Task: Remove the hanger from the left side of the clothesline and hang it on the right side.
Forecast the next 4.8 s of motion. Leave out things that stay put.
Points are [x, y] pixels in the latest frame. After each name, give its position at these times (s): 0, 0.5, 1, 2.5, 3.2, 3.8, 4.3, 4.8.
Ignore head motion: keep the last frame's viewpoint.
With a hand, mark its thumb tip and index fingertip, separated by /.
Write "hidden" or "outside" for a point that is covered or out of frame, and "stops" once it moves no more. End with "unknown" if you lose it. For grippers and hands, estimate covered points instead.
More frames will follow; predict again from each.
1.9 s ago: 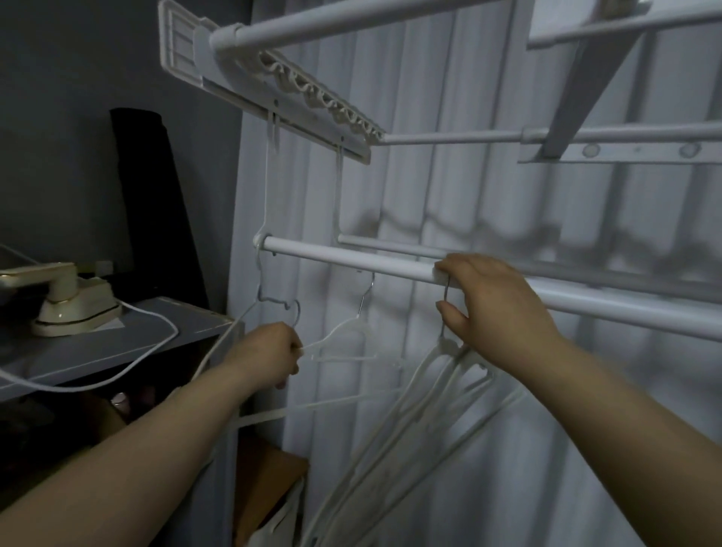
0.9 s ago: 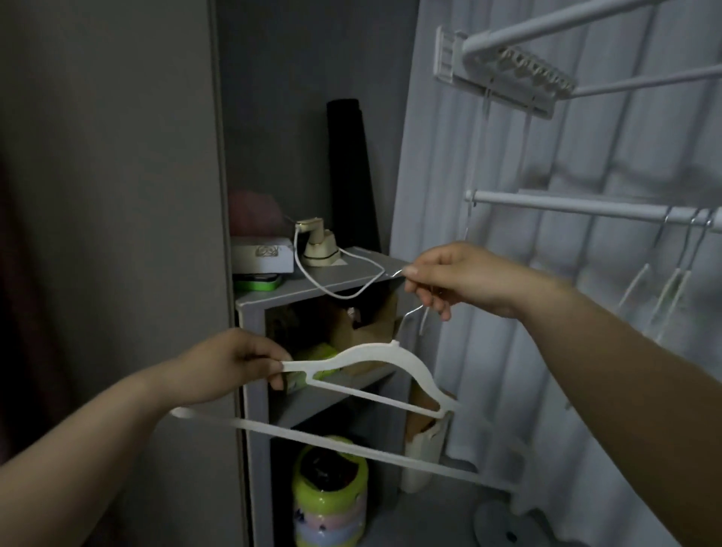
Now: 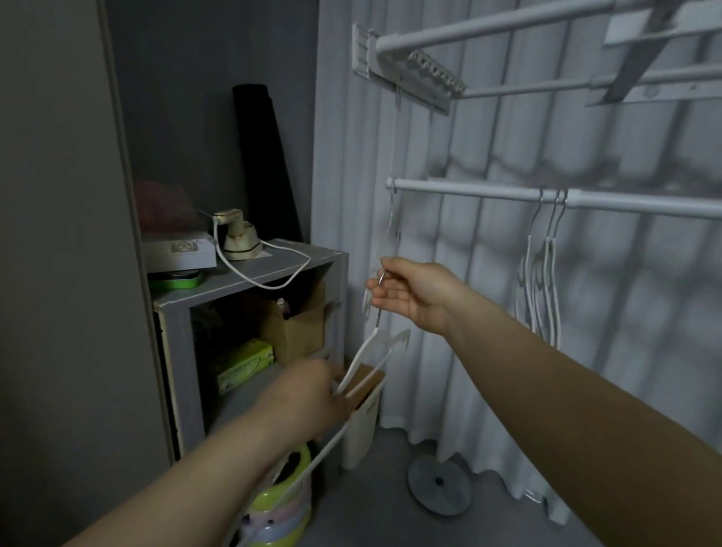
white plastic hanger: [347, 389] [410, 294] [436, 247] [414, 245] [442, 233] stops
white plastic hanger: [526, 293] [526, 293] [526, 293] [526, 293] [526, 293] [440, 285] [417, 281] [421, 283]
left hand: [355, 388]/[356, 392] [391, 302]/[395, 313] [421, 240]/[428, 241] [410, 214]/[400, 211] [539, 273]/[526, 258] [450, 250]/[454, 242] [425, 248]/[425, 239] [431, 248]/[427, 239]
right hand: [375, 259]/[375, 275] [464, 234]/[453, 229] [491, 209]/[483, 181] [506, 193]/[507, 169] [540, 210]/[542, 183] [546, 212]/[546, 186] [534, 211]/[537, 187] [530, 213]/[533, 187]

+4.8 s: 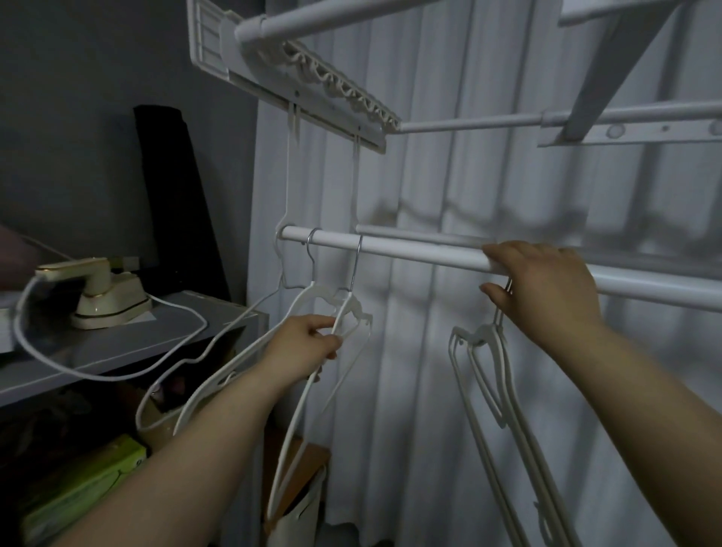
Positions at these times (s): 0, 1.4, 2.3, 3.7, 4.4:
white plastic hanger: [322, 389] [358, 352] [358, 352] [329, 351] [293, 393]
white plastic hanger: [496, 423] [417, 424] [352, 383] stops
white plastic hanger: [517, 423] [517, 423] [517, 423] [517, 423] [414, 434]
left hand: [339, 332]/[338, 316] [421, 347]/[421, 331] [501, 362]/[469, 344] [319, 357]/[316, 327] [333, 410]/[324, 374]
right hand: [483, 285]/[487, 246] [520, 283]/[543, 251] [498, 281]/[517, 243] [445, 318]/[469, 300] [430, 382]/[441, 352]

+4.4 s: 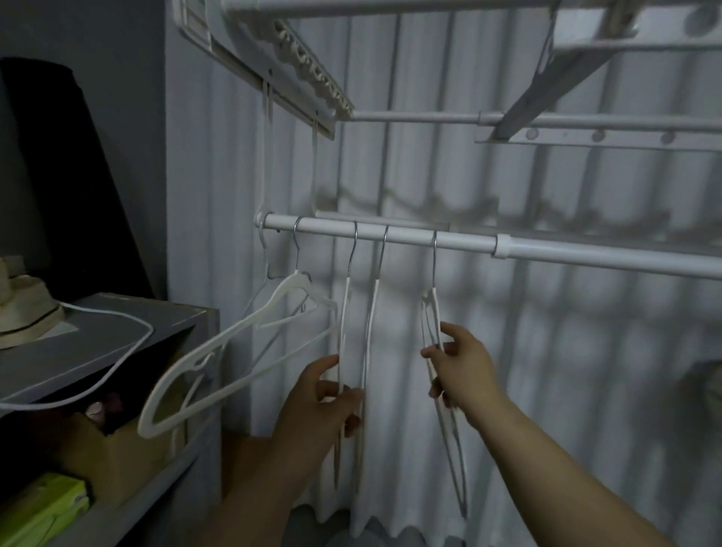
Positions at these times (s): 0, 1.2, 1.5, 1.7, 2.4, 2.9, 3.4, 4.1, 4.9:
white plastic hanger: [248, 338] [248, 338] [248, 338] [248, 338] [302, 342] [316, 335] [286, 349] [286, 349] [331, 314]
white plastic hanger: [342, 372] [342, 378] [338, 370] [377, 365] [377, 365] [377, 365] [377, 365] [377, 365] [415, 330]
white plastic hanger: [368, 372] [420, 375] [431, 383] [423, 383] [423, 384] [433, 383] [481, 389] [480, 384] [467, 388]
white plastic hanger: [442, 389] [509, 390] [509, 390] [509, 390] [509, 390] [509, 390] [509, 390] [509, 390] [595, 410]
left hand: [357, 385]/[345, 355] [362, 377]/[351, 349] [335, 366]/[324, 347] [258, 354]/[236, 332] [278, 387]/[283, 396] [294, 368]/[274, 341] [421, 360]/[426, 355] [472, 397]/[434, 383] [408, 351]/[393, 334]
right hand: [431, 349]/[432, 322] [427, 347]/[425, 343] [438, 346]/[434, 342] [433, 345]/[428, 341] [430, 348]/[428, 345] [431, 343]/[438, 337] [532, 335]/[520, 324] [531, 407]/[510, 386] [441, 368]/[452, 356]

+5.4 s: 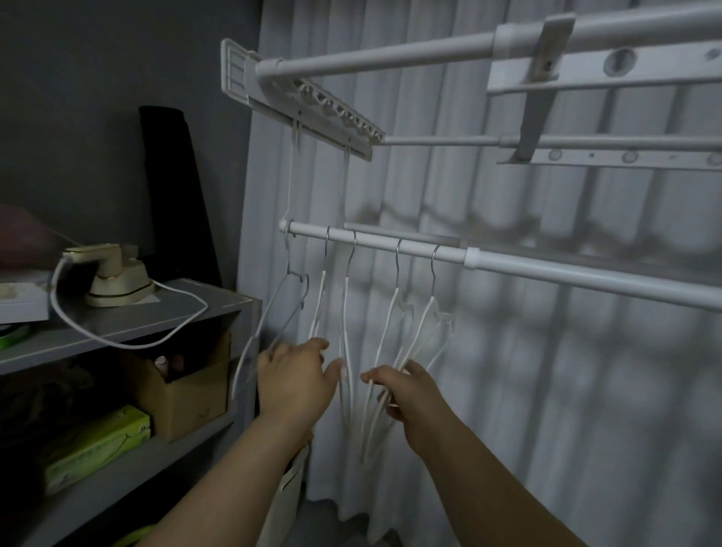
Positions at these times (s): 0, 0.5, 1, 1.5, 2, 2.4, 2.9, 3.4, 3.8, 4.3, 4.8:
white plastic hanger: [316, 321] [331, 317] [327, 325] [330, 325] [330, 324] [331, 336] stops
white plastic hanger: [346, 344] [348, 335] [356, 332] [373, 336] [356, 336] [367, 352] stops
white plastic hanger: [381, 361] [405, 370] [415, 374] [409, 369] [405, 372] [379, 367] stops
white plastic hanger: [412, 361] [432, 377] [438, 382] [437, 382] [431, 379] [463, 392] [435, 381] stops
white plastic hanger: hidden hidden hidden hidden hidden hidden hidden outside outside outside [630, 432]
left hand: [335, 345]/[326, 329] [370, 359]/[341, 360] [344, 370]/[340, 380] [358, 373]/[356, 376] [368, 355]/[346, 347] [377, 346]/[360, 322] [438, 362]/[443, 356] outside outside outside [587, 466]/[567, 445]
right hand: [360, 375]/[379, 358] [405, 381]/[403, 380] [410, 384]/[406, 381] [411, 384]/[406, 386] [412, 367]/[405, 375] [453, 382]/[440, 395] [519, 403]/[515, 415] outside outside outside outside

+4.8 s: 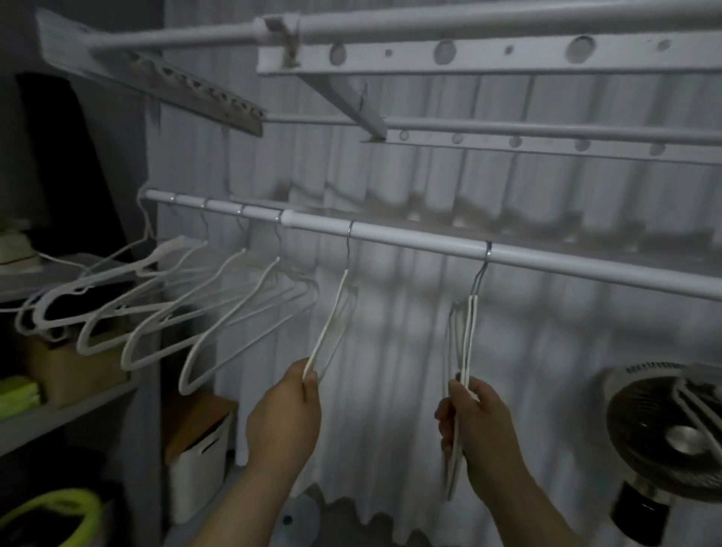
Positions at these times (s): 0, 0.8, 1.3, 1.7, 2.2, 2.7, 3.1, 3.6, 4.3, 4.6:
white plastic hanger: [331, 333] [275, 323] [276, 325] [293, 326] [293, 326] [293, 326] [294, 333] [282, 333] stops
white plastic hanger: [457, 378] [321, 344] [305, 340] [314, 344] [310, 340] stops
white plastic hanger: [466, 380] [347, 349] [337, 347] [365, 359] [381, 364] [363, 357] [359, 355] [345, 338] stops
left hand: [304, 360]/[310, 352] [256, 346]/[265, 329] [263, 344]/[257, 320] [276, 345]/[283, 331] [305, 354]/[305, 337] [322, 379]/[303, 351] [309, 380]/[299, 356] [359, 360]/[365, 361] outside outside
right hand: [449, 381]/[440, 389] [328, 337]/[318, 344] [324, 332]/[312, 337] [353, 343]/[342, 343] [369, 348]/[359, 353] [349, 343]/[342, 350] [345, 339]/[337, 344] [453, 358]/[448, 353] outside outside

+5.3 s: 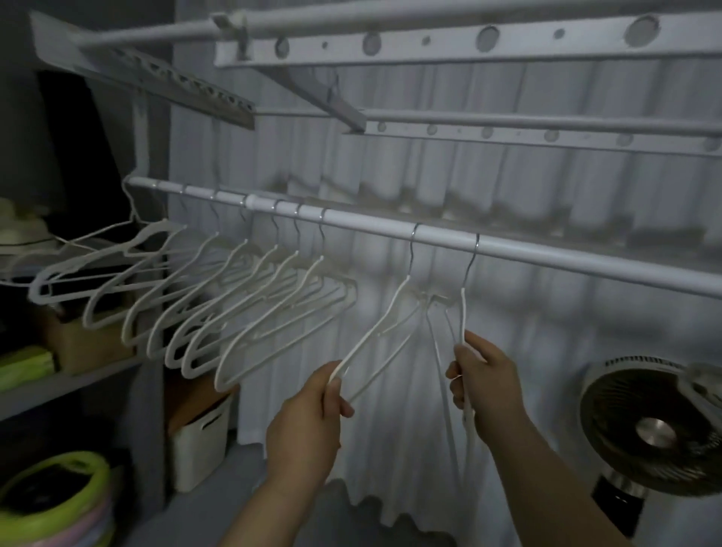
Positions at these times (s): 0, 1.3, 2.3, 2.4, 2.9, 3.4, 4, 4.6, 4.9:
white plastic hanger: [381, 344] [304, 318] [328, 322] stops
white plastic hanger: [453, 378] [373, 358] [370, 321] stops
white plastic hanger: outside outside outside outside outside outside outside outside [614, 409]
white plastic hanger: outside outside outside outside outside outside outside outside [673, 446]
left hand: [333, 371]/[356, 370] [265, 354]/[271, 325] [279, 337]/[279, 314] [318, 342]/[328, 330] outside outside outside outside [589, 439]/[597, 425]
right hand: [455, 347]/[454, 330] [364, 319]/[371, 303] [409, 318]/[409, 314] [449, 334]/[444, 324] outside outside outside outside [651, 422]/[643, 397]

